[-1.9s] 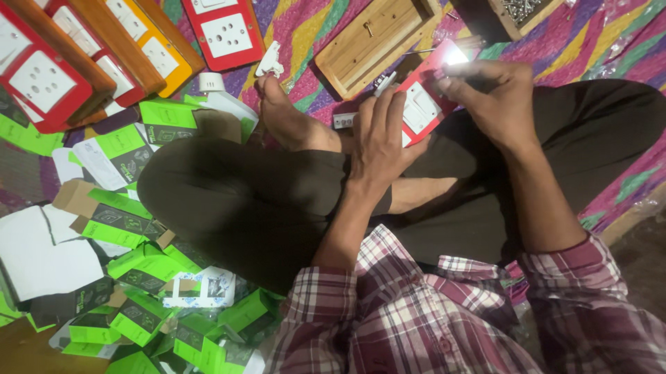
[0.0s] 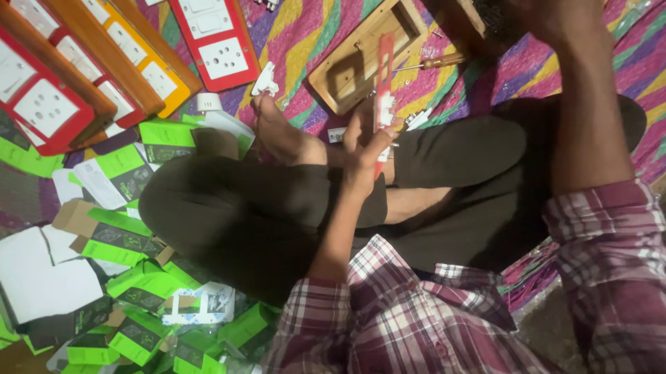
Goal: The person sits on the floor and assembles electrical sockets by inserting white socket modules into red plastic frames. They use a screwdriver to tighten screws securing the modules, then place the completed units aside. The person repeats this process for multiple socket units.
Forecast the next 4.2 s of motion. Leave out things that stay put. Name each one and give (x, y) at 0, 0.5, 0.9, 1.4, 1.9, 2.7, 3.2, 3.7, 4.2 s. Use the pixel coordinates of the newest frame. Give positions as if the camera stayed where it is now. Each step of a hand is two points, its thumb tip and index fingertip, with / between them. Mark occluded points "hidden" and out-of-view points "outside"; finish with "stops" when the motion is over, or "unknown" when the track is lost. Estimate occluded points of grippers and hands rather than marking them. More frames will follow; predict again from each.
red faceplate with white switch modules: (384, 106) (372, 103) (374, 104) (382, 107) (384, 106) (385, 107) (371, 106) (360, 107) (347, 111)
left hand: (392, 131)/(382, 96) (379, 126)/(376, 99) (379, 128)/(383, 93) (380, 130)/(395, 105) (381, 130)/(396, 106) (380, 131)/(396, 108) (368, 130)/(391, 106) (358, 133)/(389, 106) (342, 140)/(346, 109)

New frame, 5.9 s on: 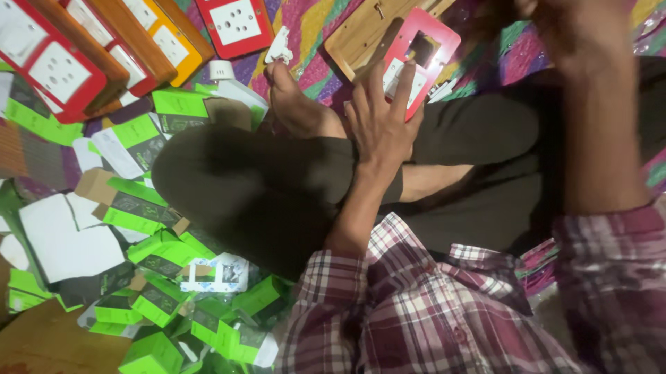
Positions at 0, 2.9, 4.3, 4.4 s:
red faceplate with white switch modules: (408, 73) (416, 61) (410, 64) (410, 64)
left hand: (417, 104)/(410, 65) (418, 90)/(415, 67) (409, 91)/(407, 72) (409, 91)/(408, 72)
right hand: outside outside (419, 71)/(423, 65) (419, 72)/(422, 65)

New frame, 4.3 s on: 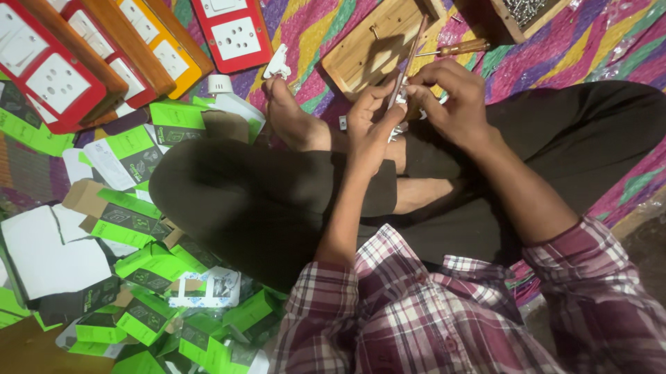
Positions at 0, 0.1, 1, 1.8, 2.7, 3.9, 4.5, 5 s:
right hand: (410, 88)/(415, 82) (411, 89)/(414, 82) (422, 78)/(419, 68) (419, 82)/(415, 75) (415, 91)/(414, 87) (412, 90)/(417, 80) (421, 84)/(423, 80) (433, 84)/(412, 89)

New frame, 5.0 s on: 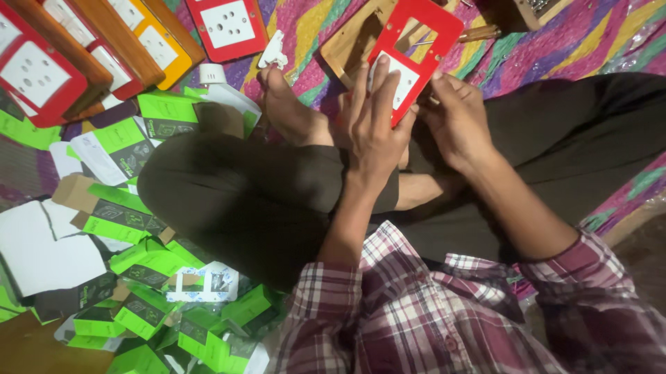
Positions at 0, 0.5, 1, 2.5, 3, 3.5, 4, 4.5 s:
red faceplate with white switch modules: (401, 71) (397, 75) (389, 75) (391, 81) (392, 81) (398, 80) (402, 66) (404, 60)
left hand: (408, 102)/(395, 72) (407, 110)/(400, 81) (400, 107)/(394, 83) (406, 115)/(397, 88) (405, 110)/(401, 85) (409, 110)/(408, 88) (410, 104)/(411, 75) (404, 104)/(406, 73)
right hand: (439, 74)/(416, 79) (421, 86)/(411, 92) (409, 86)/(415, 78) outside (426, 78)/(423, 83) (416, 82)/(422, 85) (469, 41)/(458, 36) (435, 58)/(425, 60)

